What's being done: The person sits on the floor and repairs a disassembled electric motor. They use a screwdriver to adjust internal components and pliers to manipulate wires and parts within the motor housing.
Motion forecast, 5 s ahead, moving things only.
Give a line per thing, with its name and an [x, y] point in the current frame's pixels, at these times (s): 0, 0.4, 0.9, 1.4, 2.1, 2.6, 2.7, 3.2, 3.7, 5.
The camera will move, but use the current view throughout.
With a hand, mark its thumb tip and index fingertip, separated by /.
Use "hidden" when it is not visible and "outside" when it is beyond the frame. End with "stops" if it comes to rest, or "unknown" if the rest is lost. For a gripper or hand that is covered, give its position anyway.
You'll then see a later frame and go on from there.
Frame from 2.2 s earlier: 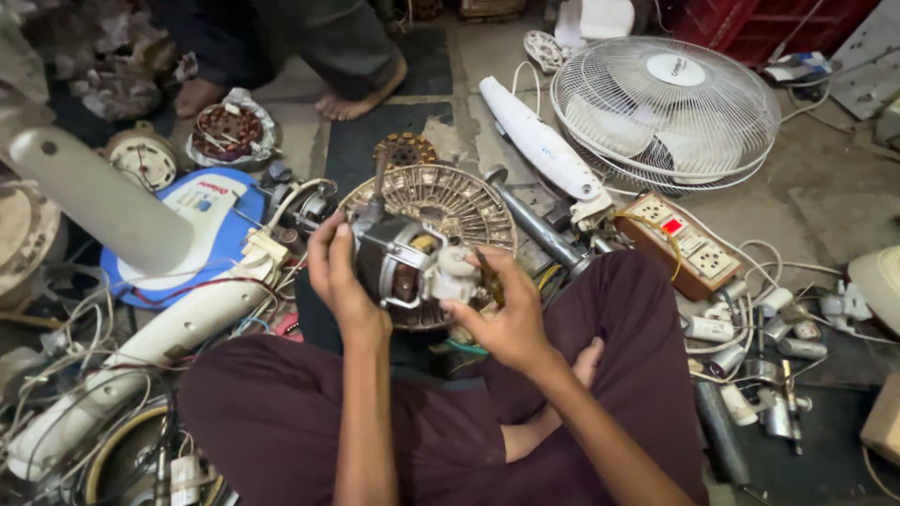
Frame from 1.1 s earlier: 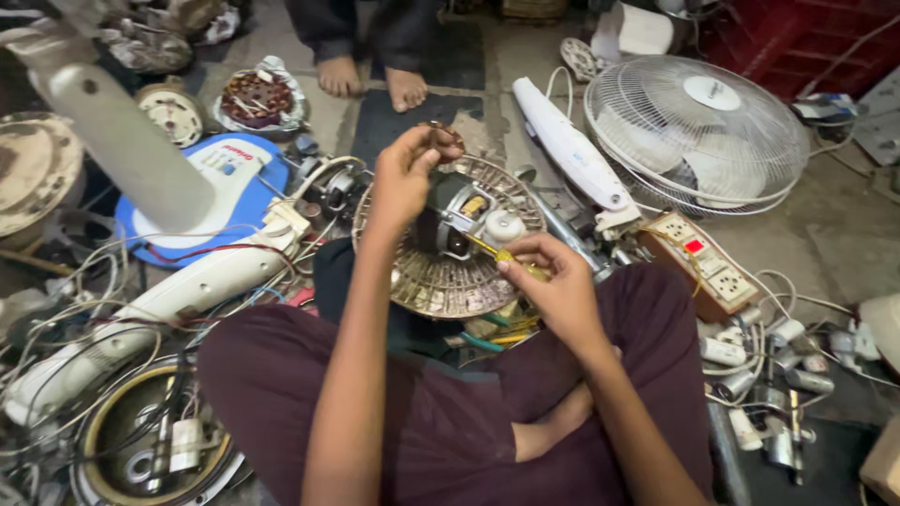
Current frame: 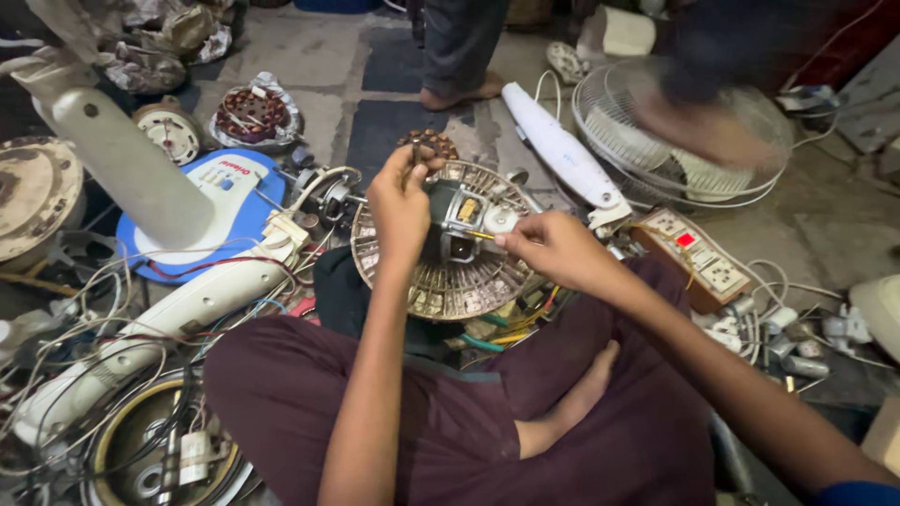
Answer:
yellow-handled screwdriver: [499, 239] [515, 223] [508, 227] [520, 226] [515, 223] [520, 221] [522, 225] [516, 226] [540, 223] [542, 233]
left hand: [424, 169]/[432, 154] [425, 175]/[423, 159] [418, 181]/[418, 163] [413, 183]/[418, 182] [410, 180]/[414, 186] [411, 177]/[415, 185] [414, 177]/[415, 175] [515, 228]/[533, 227] [541, 224]/[539, 204] [536, 227]/[533, 228]
right hand: [503, 241]/[515, 251] [521, 221]/[528, 217] [510, 233]/[513, 239] [516, 235]/[534, 225] [517, 221]/[528, 225] [518, 225]/[529, 220] [520, 205]/[529, 221] [523, 210]/[528, 203] [590, 217]/[578, 221] [586, 224]/[567, 243]

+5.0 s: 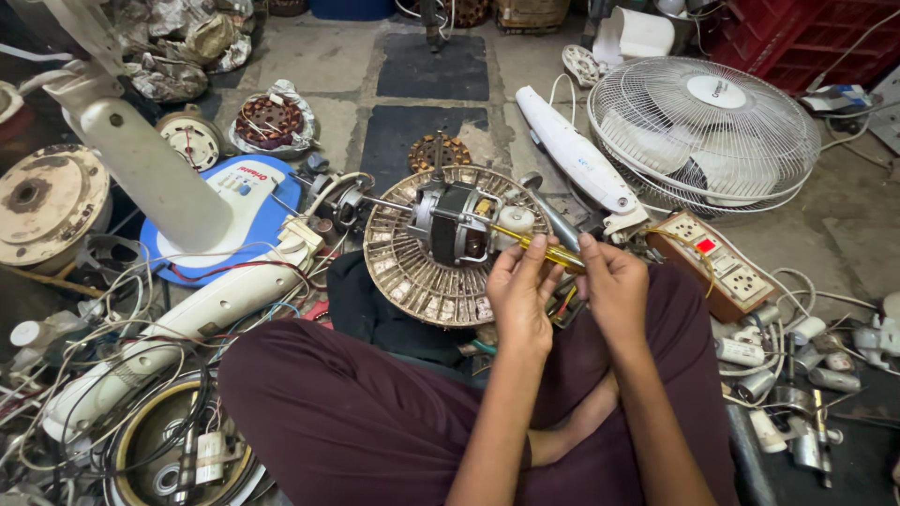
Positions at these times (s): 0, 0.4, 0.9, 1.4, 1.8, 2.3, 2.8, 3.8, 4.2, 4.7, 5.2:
yellow-handled screwdriver: [543, 249] [544, 252] [541, 249] [541, 247] [541, 247] [528, 254] [544, 248] [536, 254] [533, 244] [538, 246] [522, 252]
left hand: [537, 243]/[534, 243] [537, 242]/[532, 245] [538, 234]/[528, 241] [533, 232]/[523, 242] [533, 235]/[526, 245] [527, 253]/[522, 239] [514, 245]/[530, 245] [509, 247]/[520, 256] [526, 241]/[524, 252] [525, 238]/[526, 238] [487, 239]/[512, 245]
right hand: [587, 239]/[569, 258] [588, 238]/[569, 268] [568, 261]/[569, 250] [570, 257]/[569, 249] [556, 260]/[561, 251] [558, 247]/[561, 240] [579, 247]/[567, 251] [574, 242]/[563, 276] [558, 253]/[561, 246] [568, 247]/[568, 242] [560, 260]/[566, 242]

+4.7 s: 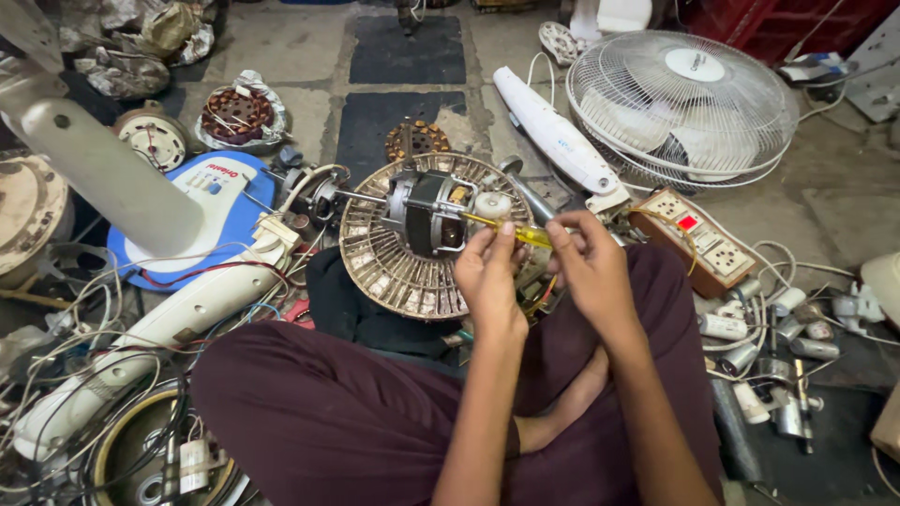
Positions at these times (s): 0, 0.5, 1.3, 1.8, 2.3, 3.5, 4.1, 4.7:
electric fan motor with white gearbox: [436, 214] [436, 214] [455, 211] [464, 213] [445, 212] [439, 217] stops
yellow-handled screwdriver: [520, 232] [504, 239] [622, 200] [629, 218] [532, 228] [523, 228] stops
left hand: [507, 224]/[508, 224] [468, 228]/[494, 233] [459, 220]/[456, 206] [468, 231]/[459, 205] [473, 230]/[455, 205] [467, 226]/[450, 205] [463, 228]/[447, 209] [459, 233]/[445, 208]
right hand: [550, 232]/[551, 227] [543, 246]/[548, 227] [658, 222]/[667, 208] [669, 220]/[678, 209] [567, 230]/[574, 220] [555, 235]/[565, 224] [544, 219]/[547, 212] [538, 228]/[549, 211]

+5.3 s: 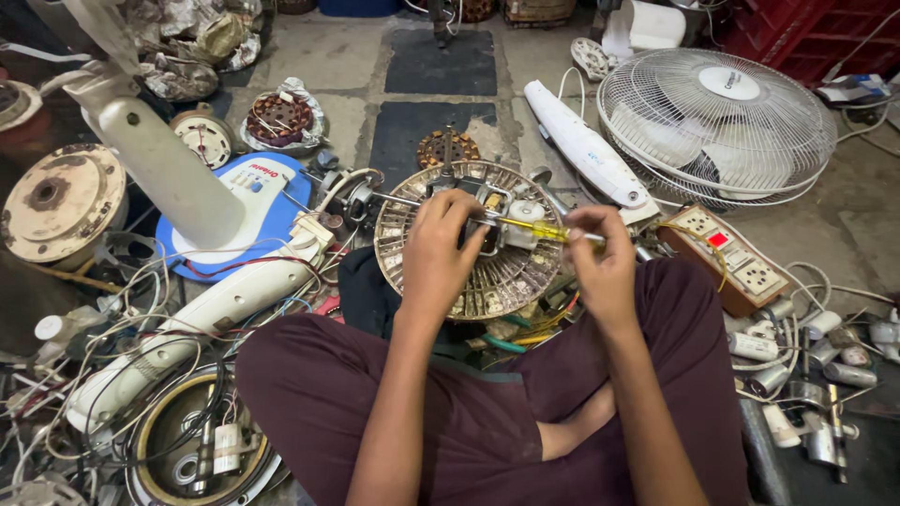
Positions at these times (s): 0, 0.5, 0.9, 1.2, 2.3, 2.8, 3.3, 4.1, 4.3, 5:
yellow-handled screwdriver: [548, 231] [547, 237] [546, 238] [546, 237] [528, 237] [538, 235] stops
right hand: [568, 229]/[574, 212] [570, 234]/[562, 221] [567, 234]/[574, 218] [554, 250]/[557, 229] [531, 239]/[538, 235] [542, 227]/[540, 243] [541, 244]/[550, 220] [550, 231]/[545, 235] [548, 232]/[546, 232] [546, 245]/[546, 221]

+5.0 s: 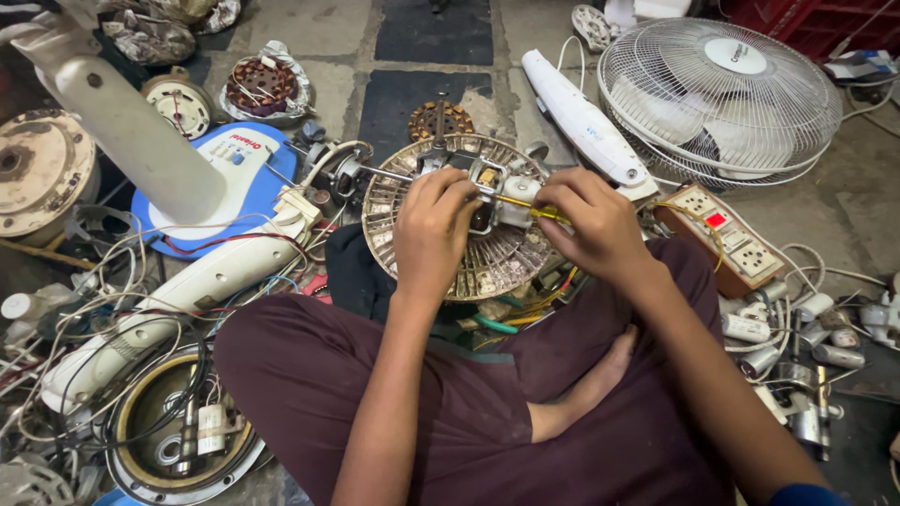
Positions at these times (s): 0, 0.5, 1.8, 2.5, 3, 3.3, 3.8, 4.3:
yellow-handled screwdriver: [540, 212] [540, 214] [542, 209] [541, 209] [564, 341] [546, 354] [551, 328] [551, 226]
left hand: [474, 203]/[470, 187] [475, 205]/[471, 190] [476, 197]/[428, 146] [474, 195]/[476, 173] [482, 196]/[483, 188] [487, 193]/[494, 184] [501, 215]/[496, 175] [474, 186]/[480, 173]
right hand: [544, 224]/[545, 198] [530, 224]/[548, 196] [537, 213]/[548, 163] [534, 216]/[542, 173] [549, 353]/[561, 331] [532, 363]/[542, 342] [540, 339]/[543, 316] [557, 237]/[553, 216]

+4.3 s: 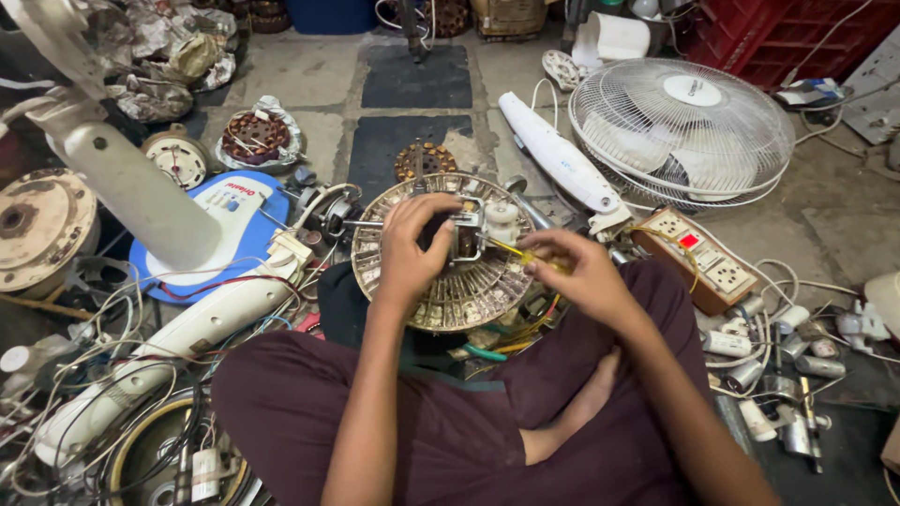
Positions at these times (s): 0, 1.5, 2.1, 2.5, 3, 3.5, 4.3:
yellow-handled screwdriver: [529, 257] [531, 226] [529, 216] [553, 213] [526, 198] [471, 230] [485, 229]
left hand: [452, 225]/[457, 212] [464, 221]/[462, 213] [468, 222]/[467, 207] [475, 219]/[476, 213] [476, 202]/[474, 178] [421, 205]/[413, 195] [416, 215]/[415, 205]
right hand: [535, 267]/[531, 248] [526, 238]/[534, 223] [527, 229]/[532, 208] [554, 205]/[551, 205] [521, 220]/[513, 208] [484, 236]/[470, 211] [504, 236]/[485, 211]

